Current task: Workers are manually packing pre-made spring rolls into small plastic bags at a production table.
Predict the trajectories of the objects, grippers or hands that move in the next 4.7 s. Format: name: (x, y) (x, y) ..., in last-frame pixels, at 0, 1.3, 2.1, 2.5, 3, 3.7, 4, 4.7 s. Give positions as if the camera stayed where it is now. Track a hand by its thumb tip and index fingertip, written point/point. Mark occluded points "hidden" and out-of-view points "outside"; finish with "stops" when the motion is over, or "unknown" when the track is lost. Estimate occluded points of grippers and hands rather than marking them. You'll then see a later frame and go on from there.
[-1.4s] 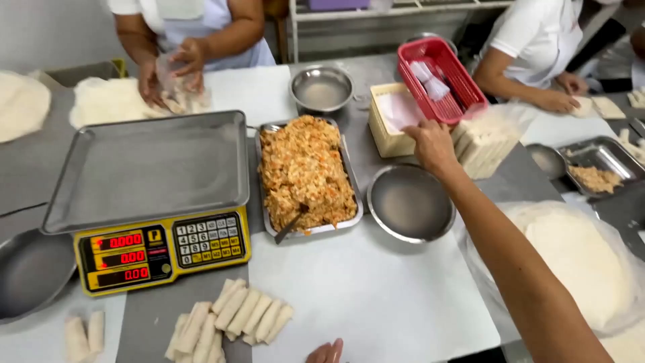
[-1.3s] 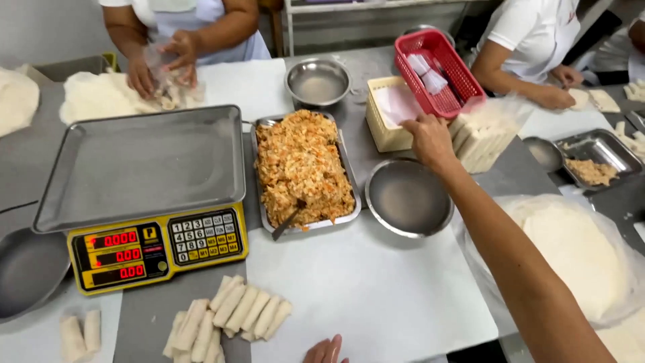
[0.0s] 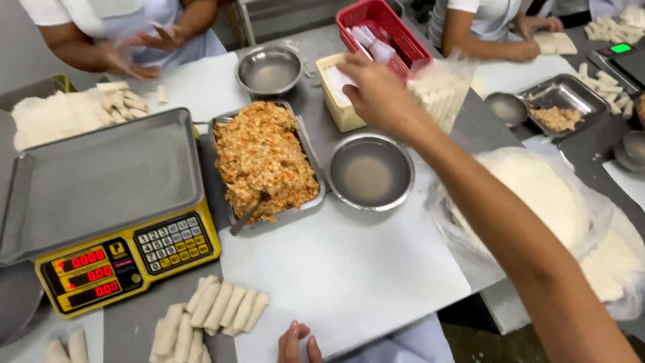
clear plastic bag: hidden (387, 336) (358, 321) (392, 316) (388, 300) (350, 321) (345, 301) (351, 271)
spring roll: (168, 329) (168, 329) (168, 329) (168, 329) (168, 329) (168, 329) (168, 329) (154, 319)
spring roll: (256, 312) (256, 312) (256, 312) (256, 312) (256, 312) (256, 312) (256, 312) (235, 312)
left hand: (182, 325)/(196, 307) (375, 359)/(370, 287) (345, 323)/(293, 284) (390, 328)/(359, 268) (392, 315)/(384, 265) (384, 322)/(355, 259) outside/(297, 336) (151, 323)/(141, 302)
right hand: (366, 68)/(355, 52) (456, 341)/(403, 309) (399, 311)/(405, 312) (430, 305)/(424, 308) (366, 336)/(364, 339) (374, 263)/(373, 264) (371, 247)/(371, 252) (245, 313)/(231, 315)

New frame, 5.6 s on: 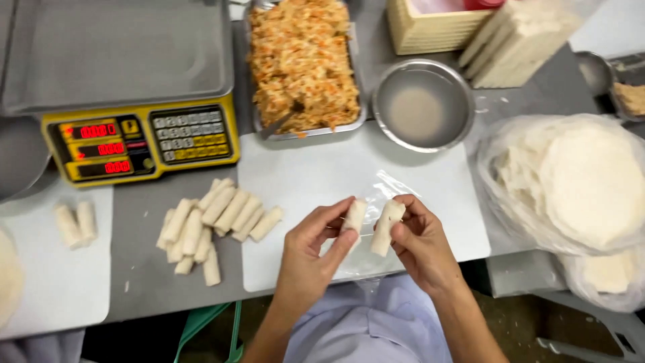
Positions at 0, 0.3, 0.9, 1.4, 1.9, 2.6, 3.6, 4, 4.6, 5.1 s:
clear plastic bag: (381, 210) (381, 210) (381, 210) (381, 210) (381, 210) (381, 210) (381, 210) (381, 210) (381, 210) (386, 224)
spring roll: (353, 220) (387, 220) (407, 224) (416, 235) (435, 246) (434, 226) (440, 140) (410, 118) (423, 99) (332, 282)
spring roll: (387, 227) (405, 233) (413, 232) (424, 243) (443, 255) (431, 243) hidden hidden hidden (334, 291)
spring roll: (265, 224) (265, 224) (265, 224) (272, 215) (421, 227) (433, 215) hidden hidden hidden hidden
left hand: (356, 233)/(353, 200) (388, 230)/(392, 201) (400, 250)/(406, 206) (261, 233)/(270, 204) (421, 230)/(431, 211) (438, 266)/(429, 207) (443, 144)/(447, 121) (419, 117)/(414, 103) (397, 102)/(444, 108) (328, 299)/(320, 258)
right hand: (396, 227)/(390, 208) (415, 238)/(416, 219) (452, 221)/(409, 197) (450, 216)/(428, 216) (438, 240)/(432, 217) (457, 223)/(436, 200) (446, 257)/(453, 243) (355, 286)/(364, 276) (363, 285)/(364, 281) (365, 281)/(366, 278)

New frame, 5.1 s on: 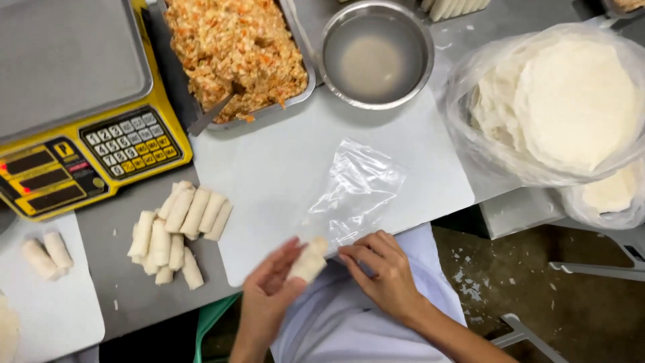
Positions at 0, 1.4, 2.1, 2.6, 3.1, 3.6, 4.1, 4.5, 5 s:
clear plastic bag: (353, 194) (370, 216) (383, 204) (368, 221) (343, 230) (347, 216) (348, 222) (345, 221) (328, 217)
spring roll: (308, 262) (370, 214) (383, 203) (391, 197) (366, 184) (362, 194) (371, 198) (370, 209) (363, 203)
spring roll: (314, 269) hidden hidden hidden (379, 189) (369, 200) (381, 201) (378, 215) (371, 210)
spring roll: hidden hidden hidden hidden hidden (355, 190) (362, 194) (364, 203) (354, 198)
left hand: (305, 280)/(294, 240) (350, 231)/(362, 226) (377, 222)/(375, 189) (387, 211)/(385, 182) (382, 208)/(349, 158) (356, 226)/(348, 179) (354, 228)/(354, 179) (358, 236)/(350, 181) (159, 281)/(134, 268)
right hand: (341, 255)/(341, 252) (343, 238)/(339, 234) (342, 267)/(329, 262) (384, 280)/(397, 261) (352, 272)/(351, 242) (356, 270)/(357, 271) (403, 232)/(393, 225) (350, 156)/(356, 159) (354, 141)/(352, 133)

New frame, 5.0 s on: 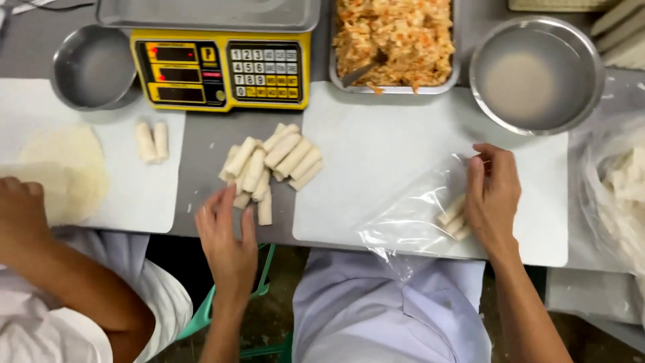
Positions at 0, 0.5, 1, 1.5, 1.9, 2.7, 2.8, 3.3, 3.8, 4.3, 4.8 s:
spring roll: (241, 157) (246, 160) (305, 174) (446, 210) (454, 203) (458, 221) (461, 218) (466, 225) (482, 211) (489, 216) (554, 93)
spring roll: (293, 158) (280, 145) (358, 174) (449, 230) (459, 215) (467, 227) (468, 226) (473, 235) (472, 225) (476, 227) (536, 101)
spring roll: (282, 149) (282, 149) (282, 149) (282, 149) (282, 149) (286, 151) (287, 144) (447, 207) (476, 197) (486, 201) hidden
left hand: (247, 208)/(234, 187) (250, 170)/(243, 150) (300, 184)/(280, 140) (439, 230)/(440, 193) (446, 236)/(450, 191) (285, 156)/(291, 143) (285, 146)/(289, 132) (442, 221)/(447, 195) (469, 249)/(470, 186) (467, 236)/(493, 180) (555, 96)/(552, 65)
right hand: (479, 155)/(477, 146) (280, 170)/(264, 154) (361, 161)/(352, 155) (473, 228)/(459, 207) (478, 213)/(463, 194) (498, 196)/(467, 197) (499, 200)/(463, 187) (466, 222)/(461, 184) (501, 212)/(485, 179) (518, 236)/(503, 187) (517, 215)/(539, 192)

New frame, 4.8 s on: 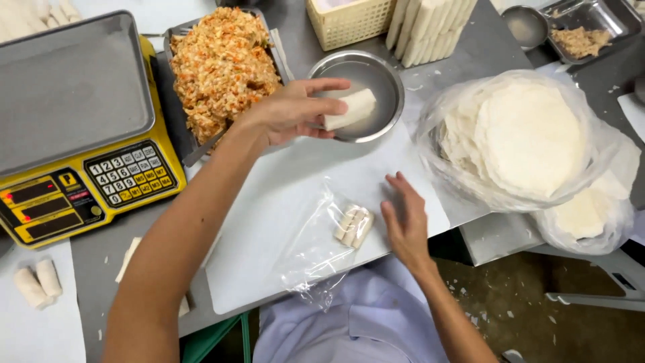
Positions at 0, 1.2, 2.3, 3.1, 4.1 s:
clear plastic bag: (322, 244) (322, 244) (330, 236) (332, 224) (334, 231)
spring roll: (349, 108) (343, 87) (296, 306) (307, 231) (317, 245)
spring roll: (351, 114) hidden (302, 314) (313, 238) hidden
spring roll: hidden hidden (285, 302) (298, 224) (308, 241)
left hand: (348, 110)/(348, 86) (328, 87)/(352, 94) (303, 325)/(283, 311) (319, 240)/(290, 221) (286, 281)/(289, 274)
right hand: (383, 204)/(390, 179) (384, 204)/(391, 189) (308, 294)/(311, 298) (355, 228)/(355, 204) (311, 262)/(314, 236)

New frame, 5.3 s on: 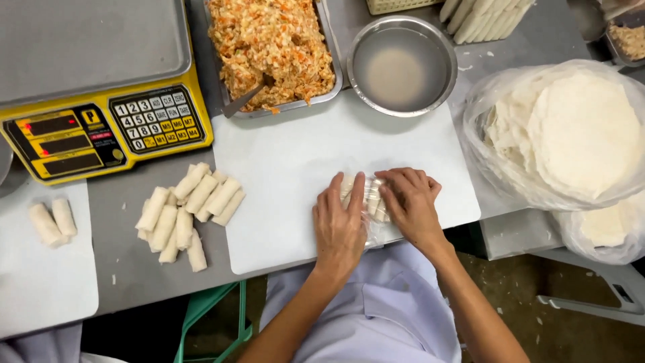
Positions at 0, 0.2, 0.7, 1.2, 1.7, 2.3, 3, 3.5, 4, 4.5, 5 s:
clear plastic bag: (369, 205) (369, 203) (369, 204) (359, 205) (351, 204) (348, 199) (361, 203) (361, 212) (354, 217) (331, 240) (307, 247)
spring roll: (382, 207) (382, 205) (387, 202) (387, 192) hidden hidden (373, 198) (373, 198) (373, 198) hidden hidden
spring roll: hidden hidden hidden (398, 195) (392, 191) (386, 186) (381, 200) (381, 200) (381, 200) hidden hidden
spring roll: hidden hidden (359, 191) (357, 185) (348, 184) (350, 174) (345, 186) (345, 186) (345, 186) hidden hidden
spring roll: hidden hidden (368, 198) (367, 189) (353, 200) (354, 196) (355, 190) (355, 190) (355, 190) hidden hidden
spring roll: (347, 188) (348, 184) (349, 185) (346, 186) (340, 178) (340, 171) (335, 182) (335, 182) (335, 182) (321, 202) hidden
left hand: (357, 207)/(359, 177) (360, 201)/(361, 170) (350, 214)/(358, 192) (313, 240)/(324, 221) (312, 237)/(320, 225) (304, 224)/(310, 212) (350, 268)/(342, 226) (352, 234)/(351, 205) (353, 242)/(353, 219) (316, 287)/(303, 244) (164, 222)/(134, 204)
right hand: (379, 189)/(375, 177) (380, 187)/(375, 174) (382, 190)/(381, 173) (358, 238)/(356, 204) (357, 219)/(360, 182) (362, 207)/(343, 183) (363, 243)/(360, 243) (359, 284)/(353, 287) (354, 291)/(346, 301) (366, 239)/(361, 213) (303, 253)/(287, 201)

